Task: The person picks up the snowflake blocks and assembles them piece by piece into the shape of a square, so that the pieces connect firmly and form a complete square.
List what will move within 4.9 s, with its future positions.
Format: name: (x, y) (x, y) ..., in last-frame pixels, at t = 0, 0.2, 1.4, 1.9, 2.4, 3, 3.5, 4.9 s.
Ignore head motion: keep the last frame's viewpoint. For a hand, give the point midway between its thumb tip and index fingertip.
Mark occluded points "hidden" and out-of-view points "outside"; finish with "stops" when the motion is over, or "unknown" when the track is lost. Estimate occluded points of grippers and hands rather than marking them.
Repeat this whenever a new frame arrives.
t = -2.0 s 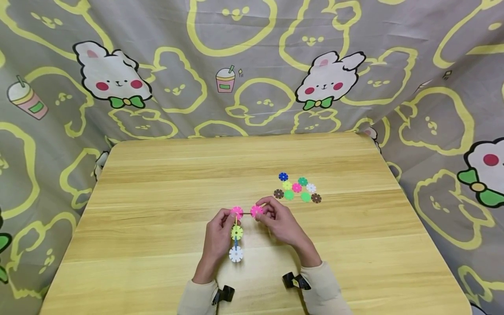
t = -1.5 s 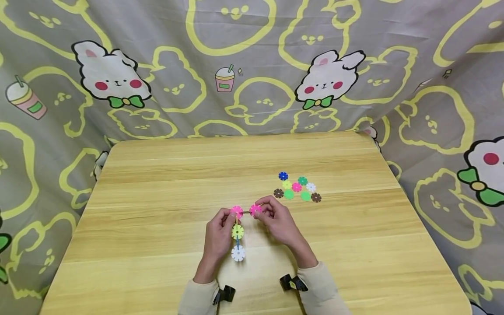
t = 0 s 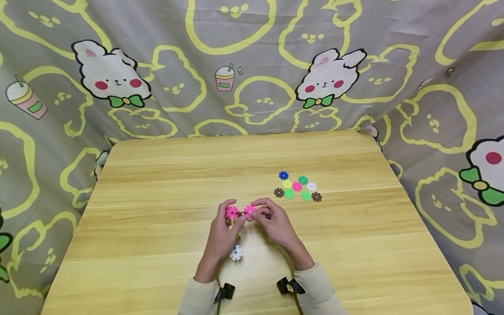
right hand: (251, 211) (250, 213) (265, 207) (298, 193) (304, 193) (308, 193) (309, 196) (306, 202)

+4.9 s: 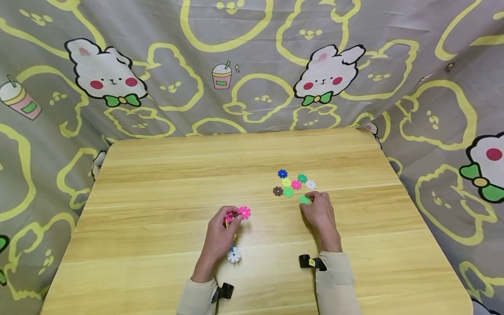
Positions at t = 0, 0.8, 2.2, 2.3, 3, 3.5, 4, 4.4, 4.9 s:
light green snowflake block: (304, 200) (297, 194) (277, 199) (275, 200) (265, 207) (261, 210) stops
right hand: (305, 201) (299, 194) (277, 200) (275, 201) (266, 211) (262, 215) stops

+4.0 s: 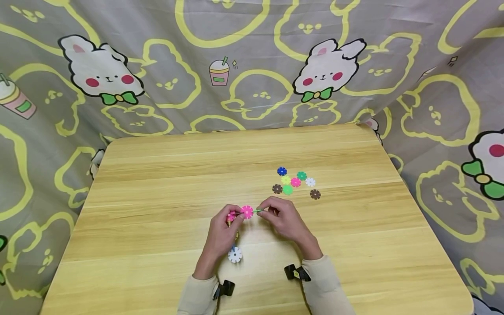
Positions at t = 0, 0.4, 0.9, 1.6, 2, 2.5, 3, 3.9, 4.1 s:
right hand: (258, 215) (258, 215) (257, 215) (257, 213) (260, 210) (273, 202) (280, 198) (302, 191) (307, 191)

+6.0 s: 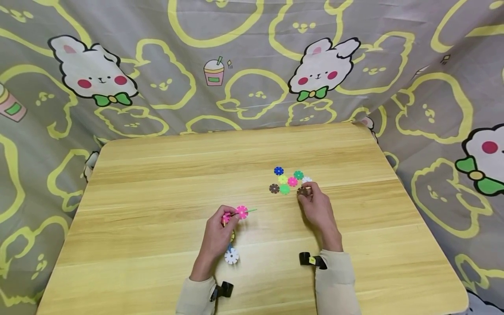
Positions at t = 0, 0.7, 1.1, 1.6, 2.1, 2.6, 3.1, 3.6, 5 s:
brown snowflake block: (303, 192) (276, 195) (270, 199) (267, 202) (263, 205) (263, 205) (265, 204) (262, 206) (259, 203)
right hand: (302, 191) (275, 196) (270, 200) (266, 203) (263, 207) (263, 207) (263, 206) (261, 207) (257, 204)

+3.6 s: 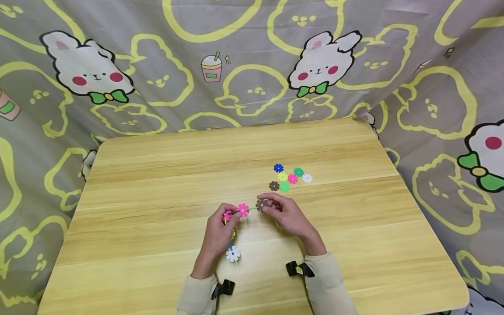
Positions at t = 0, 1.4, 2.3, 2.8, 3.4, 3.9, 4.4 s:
pink snowflake block: (243, 210) (242, 208) (243, 210) (237, 218) (233, 222) (225, 220) (225, 220)
light green snowflake block: (253, 208) (250, 206) (249, 203) (239, 210) (232, 214) (224, 209) (222, 210)
brown snowflake block: (261, 205) (258, 202) (255, 196) (240, 202) (234, 204) (222, 199) (222, 199)
left hand: (240, 213) (239, 212) (241, 213) (234, 205) (232, 206) (222, 204) (221, 204)
right hand: (261, 205) (257, 202) (255, 195) (239, 201) (233, 201) (264, 184) (276, 182)

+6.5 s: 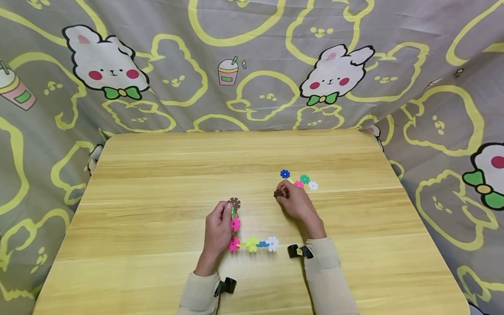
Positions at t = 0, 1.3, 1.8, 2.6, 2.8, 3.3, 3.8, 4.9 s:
brown snowflake block: (279, 193) (252, 198) (248, 202) (245, 204) stops
right hand: (278, 195) (254, 202) (250, 205) (246, 209) (245, 209) (243, 210) (242, 210) (262, 195)

